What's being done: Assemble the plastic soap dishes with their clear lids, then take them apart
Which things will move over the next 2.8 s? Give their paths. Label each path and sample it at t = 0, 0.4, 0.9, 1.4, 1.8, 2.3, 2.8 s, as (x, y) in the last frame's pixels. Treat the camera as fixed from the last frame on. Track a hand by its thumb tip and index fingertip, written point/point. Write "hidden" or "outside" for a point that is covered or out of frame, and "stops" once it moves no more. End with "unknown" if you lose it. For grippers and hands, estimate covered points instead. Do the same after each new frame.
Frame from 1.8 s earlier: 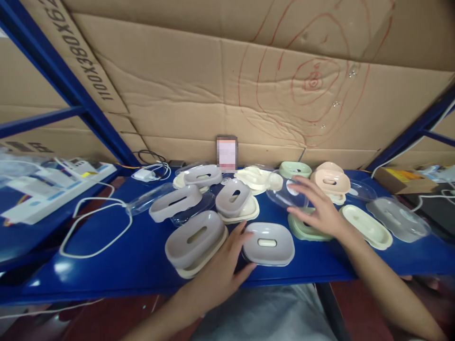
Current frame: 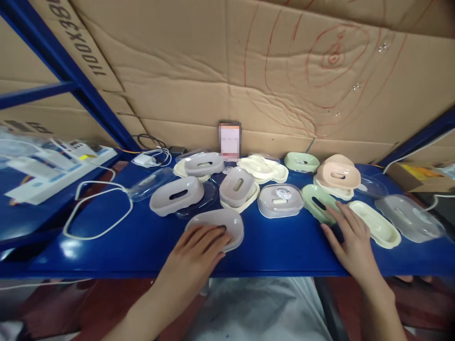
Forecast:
grey slotted soap dish: (215, 229) (243, 234) (250, 231) (246, 235) (247, 238) (251, 241) (252, 244)
cream soap dish base: (229, 246) (248, 253) (250, 252) (247, 251) (248, 253) (251, 257) hidden
clear lid with sticker: (199, 201) (199, 201) (199, 201) (199, 201) (195, 207) (201, 219) (250, 235)
left hand: (220, 248)/(232, 238) (241, 260)/(252, 237) (236, 258)/(242, 238) (208, 231)/(209, 216) (195, 228)/(191, 220) (198, 239)/(199, 220) (239, 263)/(246, 248)
right hand: (323, 226)/(325, 208) (279, 259)/(271, 235) (276, 254)/(267, 239) (267, 259)/(258, 244) (268, 260)/(260, 244) (268, 263)/(262, 240) (270, 260)/(259, 237)

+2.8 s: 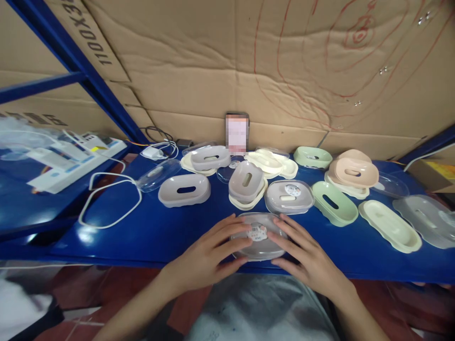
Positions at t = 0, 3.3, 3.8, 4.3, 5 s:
grey slotted soap dish: (259, 240) hidden (396, 172) (391, 172) (381, 171)
clear lid with sticker: (259, 234) hidden (395, 168) (391, 168) (381, 167)
left hand: (245, 259)/(252, 244) (244, 253)/(249, 246) (244, 253)/(249, 246) (245, 253)/(249, 245) (241, 239)/(251, 214)

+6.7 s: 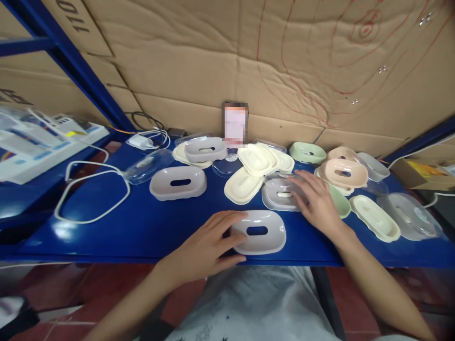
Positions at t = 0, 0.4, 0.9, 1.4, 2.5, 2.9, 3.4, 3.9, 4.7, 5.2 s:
clear lid with sticker: (284, 186) (286, 183) (286, 183) (286, 183) (286, 183) (283, 181) (274, 223) (259, 229) stops
grey slotted soap dish: (258, 232) (256, 240) (252, 250) (252, 220) (258, 232) (259, 232) (260, 234) (259, 235) stops
cream soap dish base: (243, 186) (241, 187) (280, 214) (260, 243) (258, 249) (260, 247) (260, 250) (259, 251) (257, 250) (256, 249)
left hand: (242, 256)/(245, 243) (243, 266)/(242, 251) (238, 269)/(239, 258) (238, 244)/(238, 233) (248, 254)/(248, 249) (249, 254)/(249, 249) (247, 257)/(247, 246) (248, 259)/(243, 244) (247, 256)/(242, 242) (245, 253)/(245, 236)
right hand: (293, 194)/(286, 179) (256, 199)/(246, 195) (294, 241)/(285, 232) (274, 259)/(268, 247) (282, 252)/(273, 234) (298, 192)/(291, 174) (289, 249)/(294, 232) (276, 254)/(276, 237) (277, 252)/(272, 237) (278, 253)/(268, 238)

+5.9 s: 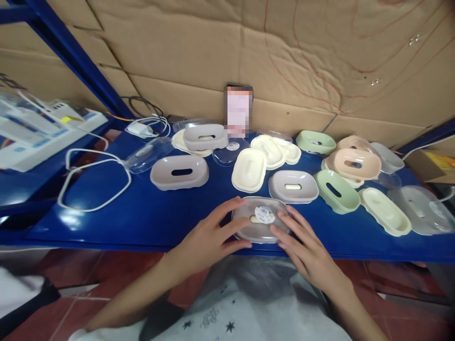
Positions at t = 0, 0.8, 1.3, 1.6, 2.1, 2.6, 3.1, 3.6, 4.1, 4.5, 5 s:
clear lid with sticker: (260, 218) (192, 216) (159, 206) (133, 199) stops
grey slotted soap dish: (259, 224) (192, 221) (160, 212) (135, 205) stops
cream soap dish base: (259, 240) (193, 235) (159, 225) (138, 218) stops
grey slotted soap dish: (179, 172) (179, 172) (179, 172) (179, 172) (193, 168) (227, 184) (258, 209) (255, 208) (254, 207) (254, 211) (256, 223)
cream soap dish base: (250, 170) (250, 170) (250, 170) (250, 170) (269, 214) (257, 220) (259, 234) (256, 226) (253, 225) (253, 229) (255, 240)
left hand: (248, 244)/(247, 224) (172, 242)/(173, 222) unknown
right hand: (284, 243)/(272, 229) (281, 243)/(270, 223) (278, 226)/(264, 209) (278, 206)/(267, 189) (278, 240)/(274, 221) (285, 233)/(274, 213) (281, 234)/(273, 223) (270, 234)/(260, 219) (274, 232)/(262, 218) (272, 236)/(262, 222) (274, 205)/(257, 192)

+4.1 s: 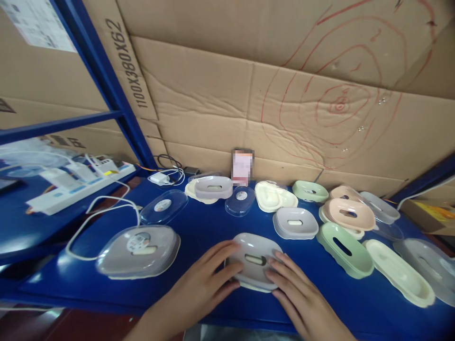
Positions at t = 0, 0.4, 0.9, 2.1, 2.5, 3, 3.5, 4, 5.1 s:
grey slotted soap dish: (255, 260) (254, 265) (256, 280) (260, 282) (254, 280) (255, 280) (255, 245) (260, 219) (260, 219)
cream soap dish base: (253, 281) (253, 286) (254, 300) (258, 304) hidden hidden hidden hidden hidden
clear lid with sticker: (240, 201) (240, 201) (240, 201) (287, 263) (256, 273) (256, 273) (256, 238) (261, 215) (261, 215)
grey slotted soap dish: (213, 187) (213, 187) (213, 187) (213, 187) (213, 187) (213, 187) (213, 187) (215, 189) (257, 242)
cream soap dish base: (199, 193) (199, 193) (199, 193) (199, 193) (199, 193) (199, 193) (199, 193) (199, 193) (216, 240)
left hand: (236, 280)/(242, 270) (237, 284)/(241, 276) (238, 297)/(239, 290) (235, 301)/(246, 283) (239, 303)/(250, 270) (239, 302)/(251, 269) (238, 293)/(248, 270) (237, 292)/(244, 280) (229, 279)/(239, 262)
right hand: (277, 294)/(263, 274) (275, 299)/(263, 279) (274, 258)/(258, 242) (301, 290)/(296, 266) (272, 310)/(260, 290) (274, 309)/(264, 286) (271, 260)/(262, 243) (215, 207)/(209, 196) (241, 270)/(231, 257)

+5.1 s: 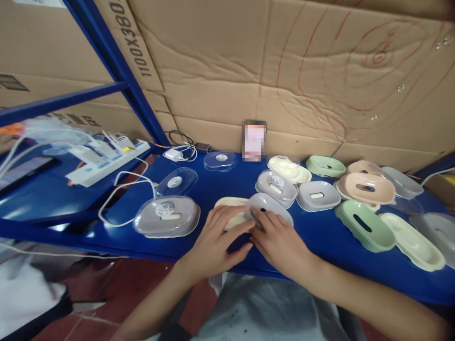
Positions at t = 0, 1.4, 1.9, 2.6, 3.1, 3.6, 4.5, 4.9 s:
grey slotted soap dish: (270, 212) (267, 231) (268, 241) (270, 242) (272, 245) (272, 245) (237, 200) (223, 167)
cream soap dish base: (231, 210) (266, 249) (269, 257) (269, 259) (269, 263) hidden hidden hidden
clear lid with sticker: (220, 160) (220, 160) (219, 161) (245, 209) (279, 237) (274, 239) (238, 196) (223, 162)
left hand: (247, 240)/(256, 226) (252, 252)/(263, 232) (252, 259)/(263, 241) (258, 263)/(256, 248) (258, 264)/(257, 239) (258, 267)/(261, 238) (251, 253)/(257, 241) (244, 248)/(250, 242)
right hand: (256, 234)/(246, 224) (285, 250)/(269, 237) (221, 178)/(216, 162) (244, 220)/(239, 206) (299, 262)/(290, 238) (287, 271)/(273, 253) (250, 216)/(233, 201) (203, 187)/(186, 182)

